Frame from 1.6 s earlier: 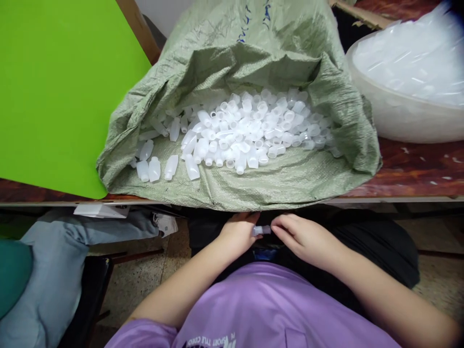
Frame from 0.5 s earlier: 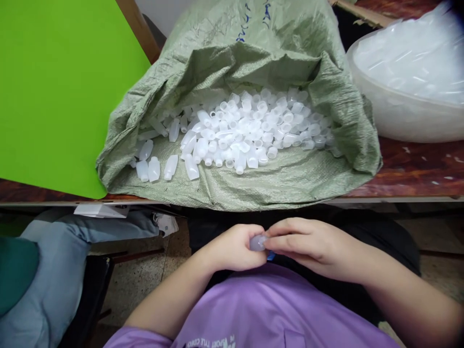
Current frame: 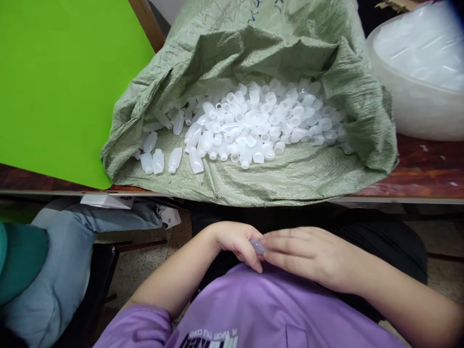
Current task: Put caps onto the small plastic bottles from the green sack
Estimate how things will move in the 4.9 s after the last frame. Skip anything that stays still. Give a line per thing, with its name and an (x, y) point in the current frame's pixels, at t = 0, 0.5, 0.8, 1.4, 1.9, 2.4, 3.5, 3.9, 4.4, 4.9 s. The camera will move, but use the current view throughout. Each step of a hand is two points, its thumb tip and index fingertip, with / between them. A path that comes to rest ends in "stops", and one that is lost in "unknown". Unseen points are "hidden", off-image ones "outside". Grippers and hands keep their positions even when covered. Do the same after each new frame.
small translucent plastic bottle: (257, 246) (268, 237) (267, 238) (267, 246) (264, 252) (267, 222) hidden hidden hidden hidden
translucent plastic cap: (264, 247) (276, 235) (277, 237) (277, 247) hidden hidden hidden hidden hidden hidden
bunch of small plastic bottles: (158, 160) (158, 160) (158, 160) (158, 160) (158, 160) (158, 160) (154, 163) (190, 159) (182, 162) (180, 164)
translucent plastic cap: hidden hidden hidden hidden hidden hidden (291, 147) (292, 169) (296, 174) (290, 178)
left hand: (261, 275)/(252, 256) (266, 259)/(261, 249) (262, 256)/(263, 250) (262, 264)/(264, 257) (263, 262)/(265, 258) (261, 234)/(262, 218) (148, 160)/(138, 159) (200, 158)/(176, 150) (193, 171)/(163, 150) (188, 175)/(167, 159)
right hand: (285, 261)/(260, 258) (274, 241)/(270, 237) (275, 251)/(272, 242) (275, 255)/(271, 242) (266, 246)/(273, 259) (274, 219)/(271, 229) (282, 153)/(287, 145) (285, 177)/(284, 166) (290, 181)/(285, 170) (286, 186)/(281, 174)

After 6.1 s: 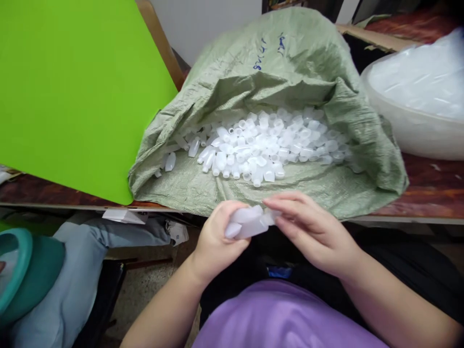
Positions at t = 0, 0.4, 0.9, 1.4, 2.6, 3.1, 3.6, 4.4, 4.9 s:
bunch of small plastic bottles: (246, 222) (278, 273) (283, 272) (281, 271) (284, 270) (282, 268) (284, 266) (279, 256) (275, 256)
translucent plastic cap: (272, 215) (296, 269) (301, 265) (304, 264) (304, 272) (300, 270) (305, 272) hidden hidden
translucent plastic cap: hidden hidden hidden hidden hidden hidden (294, 174) (304, 250) (298, 264)
left hand: (243, 234)/(244, 211) (285, 309)/(284, 269) (285, 301)/(295, 281) (281, 291)/(291, 275) (288, 293)/(285, 267) (288, 293)/(284, 267) (289, 290)/(283, 263) (294, 276)/(283, 256) (291, 275)/(282, 258)
right hand: (284, 222)/(269, 200) (313, 286)/(299, 281) (313, 278)/(302, 274) (305, 274)/(295, 263) (303, 277)/(298, 273) (298, 266)/(295, 264) (291, 181)/(293, 173) (311, 262)/(300, 249) (298, 265)/(293, 265)

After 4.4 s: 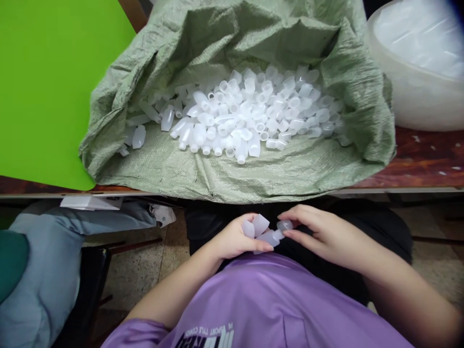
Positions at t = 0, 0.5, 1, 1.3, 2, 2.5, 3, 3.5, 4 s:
bunch of small plastic bottles: (260, 232) (257, 233) (261, 228) (261, 227) (260, 213) (248, 224) (251, 226) (255, 224) (252, 221)
translucent plastic cap: (285, 226) (278, 238) (277, 232) (276, 231) hidden hidden hidden hidden hidden
translucent plastic cap: (280, 145) (280, 145) (280, 145) (280, 145) (280, 145) (279, 145) (270, 227) (277, 224) (270, 221)
left hand: (274, 251)/(264, 233) (271, 251)/(264, 234) (274, 245)/(265, 227) (270, 243)/(264, 228) (260, 215)/(268, 209) (262, 225)/(256, 211) (255, 212)/(261, 221) (257, 214)/(258, 217) (254, 208)/(254, 212)
right hand: (291, 237)/(281, 225) (278, 240)/(273, 240) (279, 240)/(271, 227) (276, 237)/(270, 232) (283, 228)/(275, 219) (279, 148)/(277, 137) (285, 240)/(271, 233) (278, 219)/(276, 235) (268, 227)/(266, 227)

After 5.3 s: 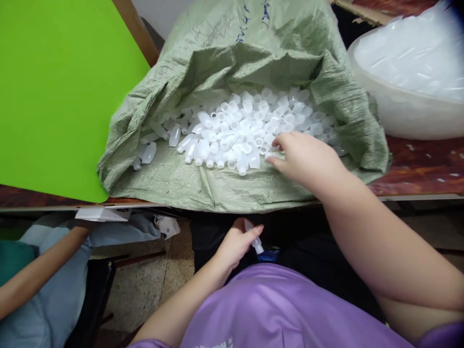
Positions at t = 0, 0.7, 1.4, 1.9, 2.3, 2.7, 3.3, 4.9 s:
bunch of small plastic bottles: (254, 238) (268, 239) (263, 243) (262, 243) (259, 254) (264, 243) (267, 254) hidden
translucent plastic cap: (272, 156) (283, 243) (280, 244) (278, 242) (271, 253) (277, 242) (281, 258) hidden
left hand: (263, 226)/(254, 229) (266, 226)/(270, 236) (265, 228)/(264, 241) (262, 233)/(264, 245) (266, 242)/(261, 266) (265, 230)/(261, 246) (270, 242)/(261, 255) (231, 228)/(232, 227)
right hand: (268, 157)/(273, 149) (286, 254)/(272, 235) (288, 249)/(271, 245) (277, 248)/(271, 241) (283, 262)/(267, 263) (276, 250)/(271, 236) (275, 264)/(283, 265) unknown

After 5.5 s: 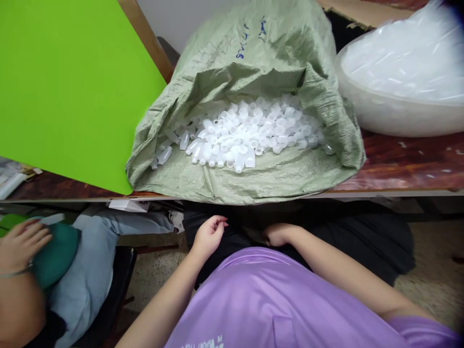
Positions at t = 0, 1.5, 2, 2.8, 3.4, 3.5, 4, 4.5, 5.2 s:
bunch of small plastic bottles: (162, 157) (162, 157) (162, 157) (162, 157) (162, 156) (165, 156) (174, 145) (178, 166) (172, 176)
translucent plastic cap: hidden hidden hidden hidden hidden (269, 149) (278, 145) (276, 163) (273, 169)
left hand: (225, 224)/(227, 222) (226, 244)/(230, 239) (196, 199)/(202, 194) (152, 148)/(148, 140) (150, 149)/(150, 142) (158, 145)/(156, 147) (180, 147)/(170, 141) (185, 174)/(183, 156) (165, 178)/(157, 167)
right hand: (263, 243)/(265, 242) (266, 253)/(266, 250) (257, 207)/(254, 208) (266, 154)/(272, 147) (266, 153)/(270, 146) (267, 152)/(270, 148) (271, 149)/(275, 141) (273, 171)/(271, 163) (269, 177)/(269, 170)

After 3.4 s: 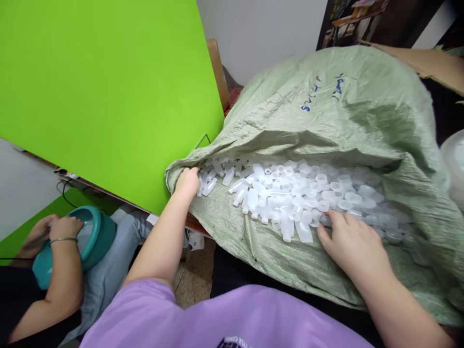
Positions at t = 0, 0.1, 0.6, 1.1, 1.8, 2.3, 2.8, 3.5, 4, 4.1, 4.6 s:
bunch of small plastic bottles: (205, 186) (208, 185) (218, 176) (220, 203) (211, 212) (212, 216) (209, 211) (216, 220) (222, 213) (225, 211) (222, 217)
translucent plastic cap: hidden (327, 220) (347, 228) (343, 254) (334, 255) (335, 255) (338, 253) (337, 252) (337, 253) (336, 253) (341, 252)
left hand: (197, 177)/(198, 169) (205, 175)/(201, 173) (224, 180)/(215, 170) (225, 215)/(227, 194) (206, 214)/(200, 198) (202, 212)/(208, 201) (196, 214)/(210, 210) (204, 226)/(215, 202) (217, 224)/(225, 200) (219, 223)/(229, 200) (219, 226)/(227, 211)
right hand: (323, 224)/(328, 215) (325, 223)/(328, 217) (338, 232)/(342, 219) (339, 264)/(336, 250) (329, 265)/(327, 252) (328, 263)/(328, 251) (329, 263)/(332, 244) (328, 260)/(331, 245) (328, 260)/(330, 247) (328, 261)/(330, 247) (333, 260)/(337, 246)

